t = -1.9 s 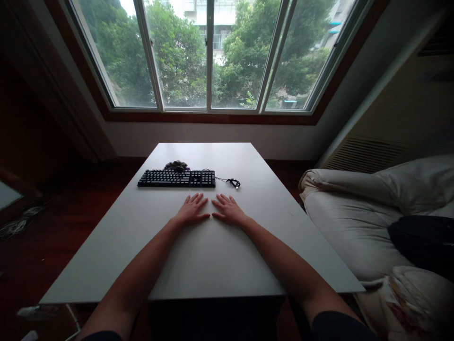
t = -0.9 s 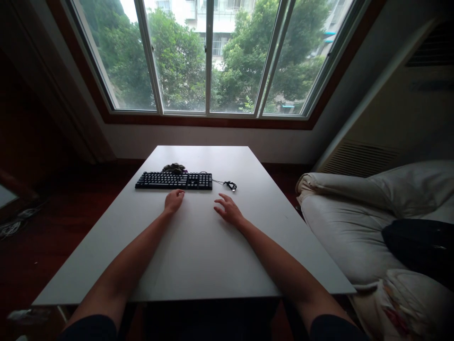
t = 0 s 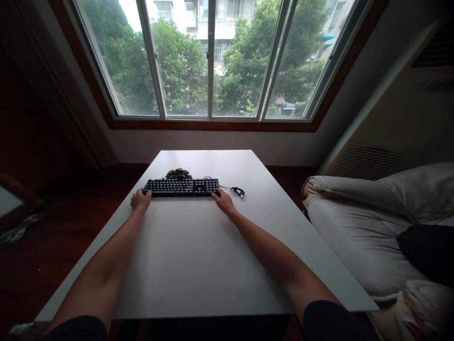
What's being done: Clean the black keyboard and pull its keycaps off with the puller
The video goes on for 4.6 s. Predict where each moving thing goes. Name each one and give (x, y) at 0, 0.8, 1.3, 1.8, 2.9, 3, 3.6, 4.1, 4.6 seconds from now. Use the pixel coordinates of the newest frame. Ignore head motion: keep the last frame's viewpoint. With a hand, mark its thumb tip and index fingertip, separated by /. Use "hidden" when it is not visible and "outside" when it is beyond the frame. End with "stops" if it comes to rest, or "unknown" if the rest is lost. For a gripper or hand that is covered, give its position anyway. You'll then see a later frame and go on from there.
black keyboard: (182, 188) (204, 195) (210, 194) (210, 194) (210, 194) (210, 194) (210, 194) (210, 194) (207, 199)
small purple cleaning cloth: (189, 177) (189, 177) (189, 176) (189, 182) (224, 202) (225, 201) (223, 204) (226, 205) (241, 195)
left hand: (149, 191)/(142, 190) (170, 185)/(170, 187) (188, 181)/(190, 175) (189, 185)/(190, 182) (220, 198)/(216, 201) (221, 200)/(218, 199) (221, 203)/(221, 201) (219, 206)/(221, 206) (166, 189)/(165, 189)
right hand: (212, 194)/(215, 190) (241, 196)/(242, 196) (244, 196)/(243, 196) (243, 197)/(243, 196) (222, 207)/(221, 204) (224, 205)/(223, 202) (228, 202)/(224, 200) (230, 201)/(229, 205) (245, 193)/(246, 194)

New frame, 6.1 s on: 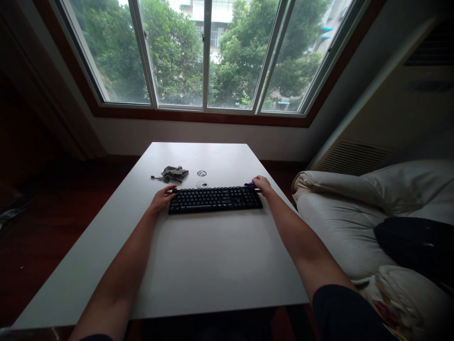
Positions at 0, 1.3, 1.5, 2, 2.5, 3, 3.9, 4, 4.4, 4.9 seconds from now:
small purple cleaning cloth: (251, 186) (181, 187) (179, 186) (177, 196) (178, 197) (189, 195) (205, 192) (205, 192) (204, 191) (179, 186)
left hand: (178, 194)/(178, 187) (174, 193)/(176, 191) (175, 194)/(176, 191) (176, 194)/(177, 192) (177, 200)/(181, 196) (178, 198)/(181, 194) (174, 194)/(177, 189) (172, 197)/(173, 188) (176, 215)/(174, 187) (177, 212)/(175, 184)
right hand: (253, 178)/(255, 178) (185, 188)/(181, 187) (180, 190)/(176, 190) (180, 202)/(173, 203) (186, 201)/(178, 202) (193, 198)/(186, 200) (208, 194)/(201, 194) (207, 194)/(201, 193) (207, 193)/(202, 187) (181, 188)/(178, 187)

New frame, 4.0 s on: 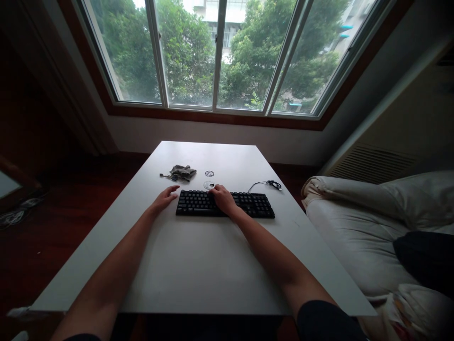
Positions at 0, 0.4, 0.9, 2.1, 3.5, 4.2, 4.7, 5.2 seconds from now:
small purple cleaning cloth: (212, 192) (212, 192) (187, 185) (186, 187) (234, 184) (192, 185) (191, 186) (188, 188)
left hand: (180, 195)/(181, 187) (183, 214)/(182, 186) stops
right hand: (214, 194)/(208, 194) (215, 194)/(209, 188) (189, 187)/(186, 186) (190, 189)/(184, 190) (237, 187)/(232, 184) (193, 184)/(196, 182) (193, 186)/(194, 182) (190, 188)/(186, 188)

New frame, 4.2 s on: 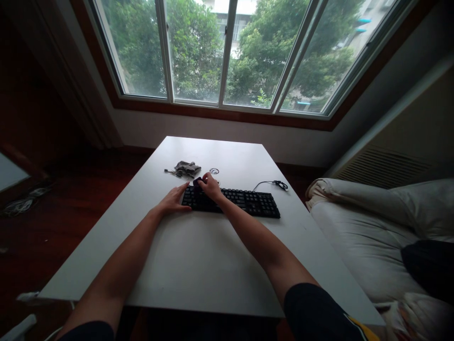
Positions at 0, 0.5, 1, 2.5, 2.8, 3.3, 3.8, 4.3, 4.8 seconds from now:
small purple cleaning cloth: (198, 183) (197, 184) (194, 186) (246, 187) (210, 183) (213, 186) (258, 192) (218, 186) (192, 190)
right hand: (199, 181)/(203, 180) (199, 184)/(200, 179) (196, 186)/(192, 186) (247, 187)/(244, 183) (210, 185)/(208, 181) (213, 186)/(211, 185) (258, 190)/(255, 189) (217, 186)/(216, 183) (191, 188)/(190, 185)

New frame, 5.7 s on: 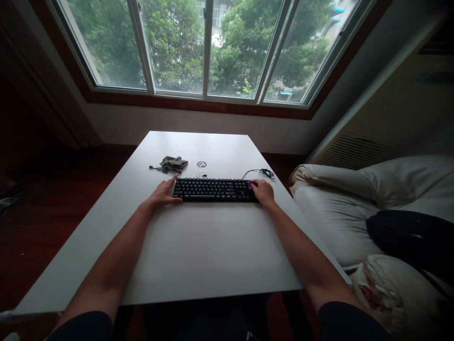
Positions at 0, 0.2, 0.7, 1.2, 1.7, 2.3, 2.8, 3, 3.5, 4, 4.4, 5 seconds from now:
small purple cleaning cloth: (252, 186) (262, 185) (198, 189) (181, 189) (206, 189) (235, 187) (248, 186) (248, 187) (264, 185) (253, 185) (259, 183) (253, 185)
right hand: (252, 184)/(250, 182) (262, 183)/(259, 181) (197, 188)/(195, 185) (180, 188)/(180, 186) (205, 187)/(203, 186) (235, 186)/(233, 185) (248, 186)/(245, 184) (250, 186)/(247, 184) (266, 185)/(267, 179) (254, 186)/(250, 183) (263, 185)/(259, 180) (258, 186)/(252, 181)

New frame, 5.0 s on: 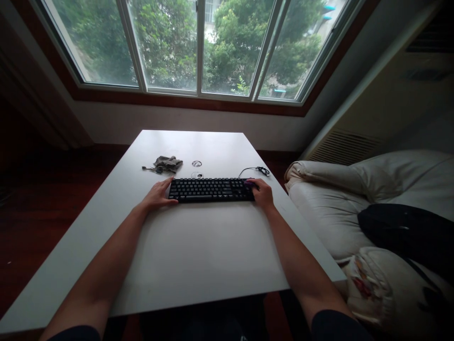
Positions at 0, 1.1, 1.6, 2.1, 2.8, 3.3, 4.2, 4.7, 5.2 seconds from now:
small purple cleaning cloth: (249, 184) (247, 190) (257, 185) (244, 191) (225, 194) (214, 206) (217, 184) (198, 194) (209, 186)
right hand: (254, 185)/(248, 180) (248, 192)/(246, 190) (256, 187)/(254, 184) (245, 193)/(245, 191) (227, 196)/(223, 193) (218, 205)/(212, 204) (218, 187)/(213, 186) (201, 196)/(194, 193) (210, 187)/(207, 185)

